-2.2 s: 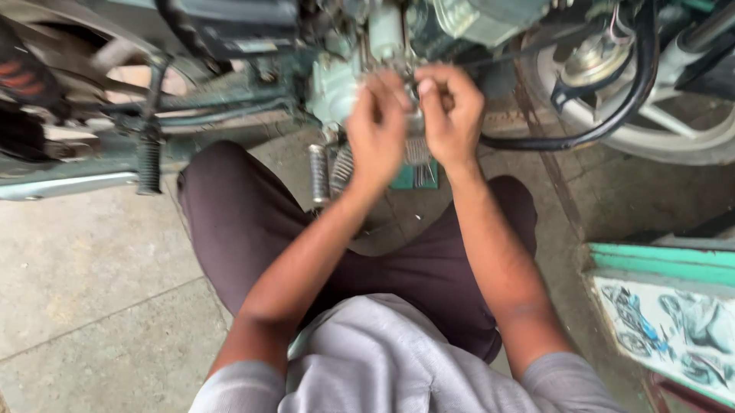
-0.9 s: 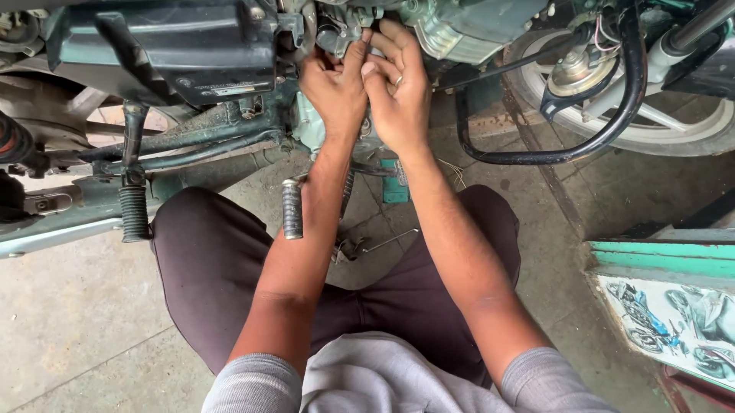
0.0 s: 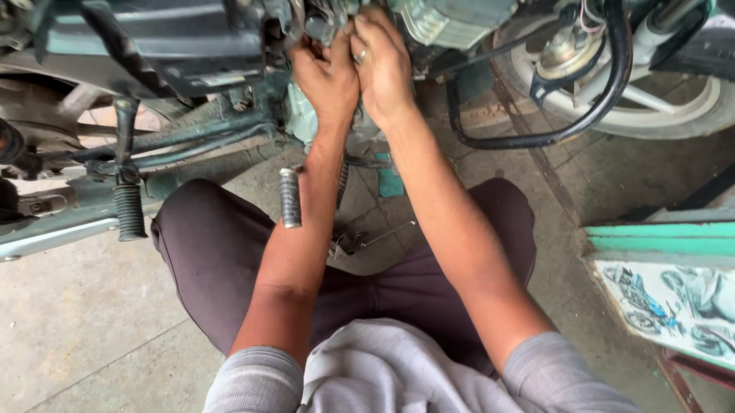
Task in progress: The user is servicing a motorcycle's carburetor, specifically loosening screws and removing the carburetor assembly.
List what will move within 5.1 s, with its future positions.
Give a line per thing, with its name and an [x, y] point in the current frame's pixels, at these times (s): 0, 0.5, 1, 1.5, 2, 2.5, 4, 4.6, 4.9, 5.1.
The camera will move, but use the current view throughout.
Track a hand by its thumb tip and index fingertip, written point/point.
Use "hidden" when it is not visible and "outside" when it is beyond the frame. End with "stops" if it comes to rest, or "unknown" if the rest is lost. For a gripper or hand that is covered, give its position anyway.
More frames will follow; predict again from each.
silver carburetor: [328, 18] [331, 19] [326, 11] [321, 20] [323, 29] [319, 42] stops
left hand: [345, 28]/[322, 34] [345, 36]/[313, 24] [344, 9]/[338, 16] [335, 20]/[325, 22] [337, 30]/[321, 25] [334, 26]/[317, 43] [327, 26]/[311, 25] [325, 43]/[315, 33] [325, 47]/[319, 40] [325, 52]/[314, 36]
right hand: [362, 20]/[355, 21] [371, 10]/[351, 3] [355, 9]/[342, 5] [347, 14]/[330, 5] [350, 31]/[349, 21] [350, 7]/[342, 22] [354, 25]/[338, 18] [368, 36]/[359, 22] [370, 37]/[350, 24] [369, 38]/[340, 27]

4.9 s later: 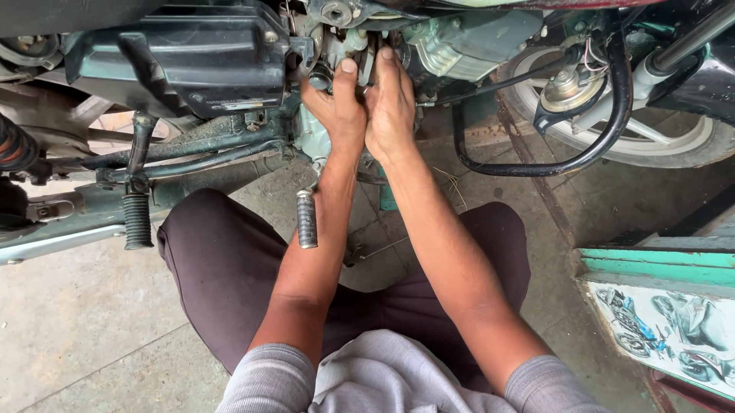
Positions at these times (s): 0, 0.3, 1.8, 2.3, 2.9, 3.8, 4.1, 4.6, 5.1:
silver carburetor: [340, 55] [340, 58] hidden [330, 52] [327, 49] [320, 53] [320, 50] [323, 51] [317, 59]
left hand: [346, 63]/[339, 55] [345, 68]/[335, 52] [366, 94]/[355, 103] [406, 195]/[396, 166] [312, 48]/outside [286, 47]/outside [283, 52]/[267, 6] [283, 53]/[270, 10] [297, 50]/[236, 30]
right hand: [389, 56]/[370, 42] [389, 57]/[362, 45] [397, 260]/[400, 245] [405, 109]/[384, 78] [328, 9]/[324, 3] [320, 7]/[305, 35] [322, 8]/[310, 42] [324, 13]/[311, 47] [324, 19]/[306, 34]

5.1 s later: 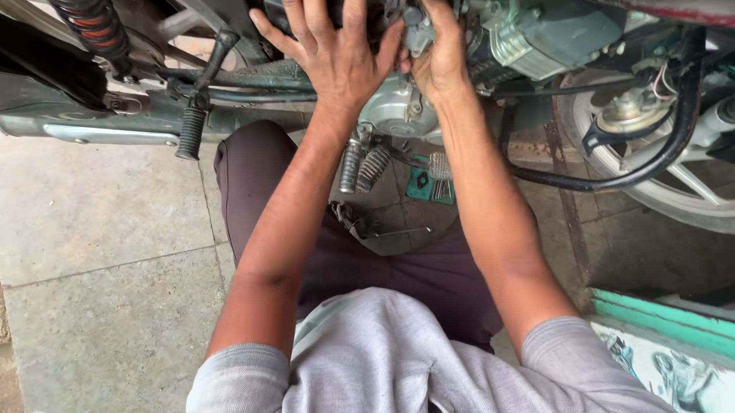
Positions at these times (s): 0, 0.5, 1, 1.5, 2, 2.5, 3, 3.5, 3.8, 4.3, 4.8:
silver carburetor: [417, 30] [422, 31] [421, 37] [418, 43] [445, 38] [444, 41] [434, 39] [435, 24] [433, 40] [431, 38] [428, 32]
throttle cable with cap and slide: hidden hidden hidden hidden hidden hidden hidden outside [455, 8] [456, 12] outside
kick-start lever with ribbed grip: [350, 166] [350, 166] [350, 166] [350, 166] [350, 166] [350, 166] [350, 166] [355, 152] [357, 166] [352, 161] [352, 161]
left hand: [401, 16]/outside [401, 20]/outside [397, 22]/outside [392, 25]/outside [402, 51]/outside [403, 44]/outside [394, 63]/[400, 33] [392, 19]/[414, 9] [415, 13]/[430, 19] outside/[439, 0] outside/[449, 18]
right hand: outside/[409, 4] outside/[411, 29] outside/[414, 38] [438, 18]/[416, 23] [430, 25]/[424, 14] [428, 20]/[438, 11] [458, 21]/[429, 26] [466, 19]/[433, 7] [460, 30]/[435, 12] [452, 38]/[443, 6] [446, 11]/[435, 12]

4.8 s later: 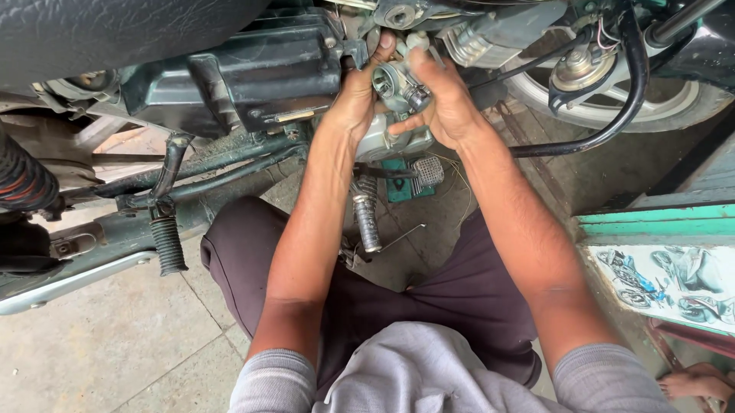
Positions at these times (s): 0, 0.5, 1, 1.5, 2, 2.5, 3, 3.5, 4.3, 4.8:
silver carburetor: [401, 80] [411, 88] [413, 92] [413, 91] [413, 97] [414, 93] [409, 92] [408, 93] [442, 127] [468, 106]
throttle cable with cap and slide: [417, 41] [423, 51] [426, 61] [423, 60] [423, 67] [422, 64] [420, 61] [417, 66] [455, 93] [471, 63]
kick-start lever with ribbed grip: [366, 224] [374, 225] [379, 225] [386, 223] [393, 226] [400, 221] [397, 203] stops
left hand: [386, 46]/[402, 51] [388, 45]/[394, 33] [391, 43]/[398, 36] [391, 48]/[394, 39] [389, 49]/[391, 41] [388, 51]/[387, 39] [393, 46]/[397, 36] [392, 49]/[390, 37] [379, 111]/[385, 95] [400, 140]/[394, 135]
right hand: [419, 59]/[393, 54] [421, 72]/[401, 56] [421, 82]/[406, 59] [424, 85]/[404, 62] [422, 86]/[402, 65] [421, 87]/[405, 68] [427, 80]/[408, 62] [423, 92]/[408, 73] [461, 109]/[421, 95] [501, 61]/[438, 84]

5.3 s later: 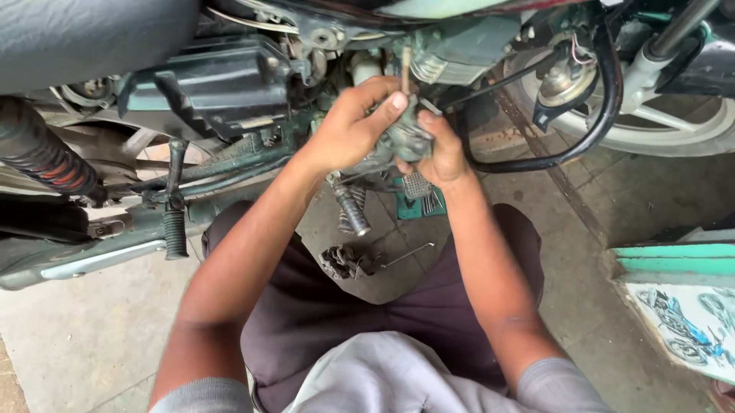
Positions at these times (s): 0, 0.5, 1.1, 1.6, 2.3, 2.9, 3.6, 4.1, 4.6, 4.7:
silver carburetor: [408, 133] [413, 121] [413, 117] [408, 129] [405, 125] [385, 138] [387, 138] [389, 136] [388, 139] [390, 142]
throttle cable with cap and slide: [407, 99] [403, 88] hidden hidden [399, 86] [381, 107] [379, 97] [386, 111] stops
left hand: [401, 92]/[407, 84] [414, 88]/[408, 85] [421, 83]/[384, 72] [400, 104]/[416, 79] [409, 98]/[398, 94] [395, 107]/[388, 102] [400, 103]/[382, 97] [397, 113]/[393, 108] [407, 116]/[380, 114] [407, 117]/[384, 112]
right hand: [428, 111]/[398, 111] [415, 107]/[398, 87] [407, 114]/[408, 74] [429, 102]/[396, 111] [418, 110]/[391, 97] [401, 115]/[371, 115] [403, 124]/[374, 101] [408, 122]/[381, 107] [410, 127]/[384, 104] [411, 133]/[383, 102]

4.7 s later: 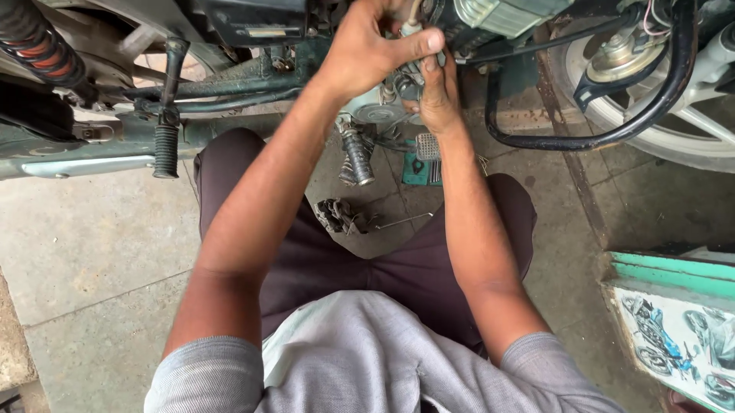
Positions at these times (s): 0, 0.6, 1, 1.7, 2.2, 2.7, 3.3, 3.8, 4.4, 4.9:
silver carburetor: [410, 73] [403, 73] [417, 87] [402, 107] [449, 144] [600, 117] [563, 119] [631, 143] [616, 161] [584, 126]
throttle cable with cap and slide: [411, 29] [405, 21] [424, 28] [413, 12] [387, 13] hidden hidden hidden hidden hidden
left hand: [433, 39]/[409, 30] [421, 5]/[416, 21] [433, 4]/[441, 19] outside/[425, 9] [373, 21]/[388, 19] [388, 215]/[391, 214] [523, 149]/[527, 134] [504, 151]/[499, 177] [410, 185]/[424, 181] [379, 209]/[375, 193]
right hand: [435, 63]/[411, 27] [425, 73]/[410, 33] [440, 77]/[422, 48] [414, 104]/[406, 79] [469, 145]/[451, 110] [666, 114]/[592, 86] [610, 140]/[539, 115] [673, 170]/[646, 106] [640, 183]/[639, 136] [605, 146]/[581, 104]

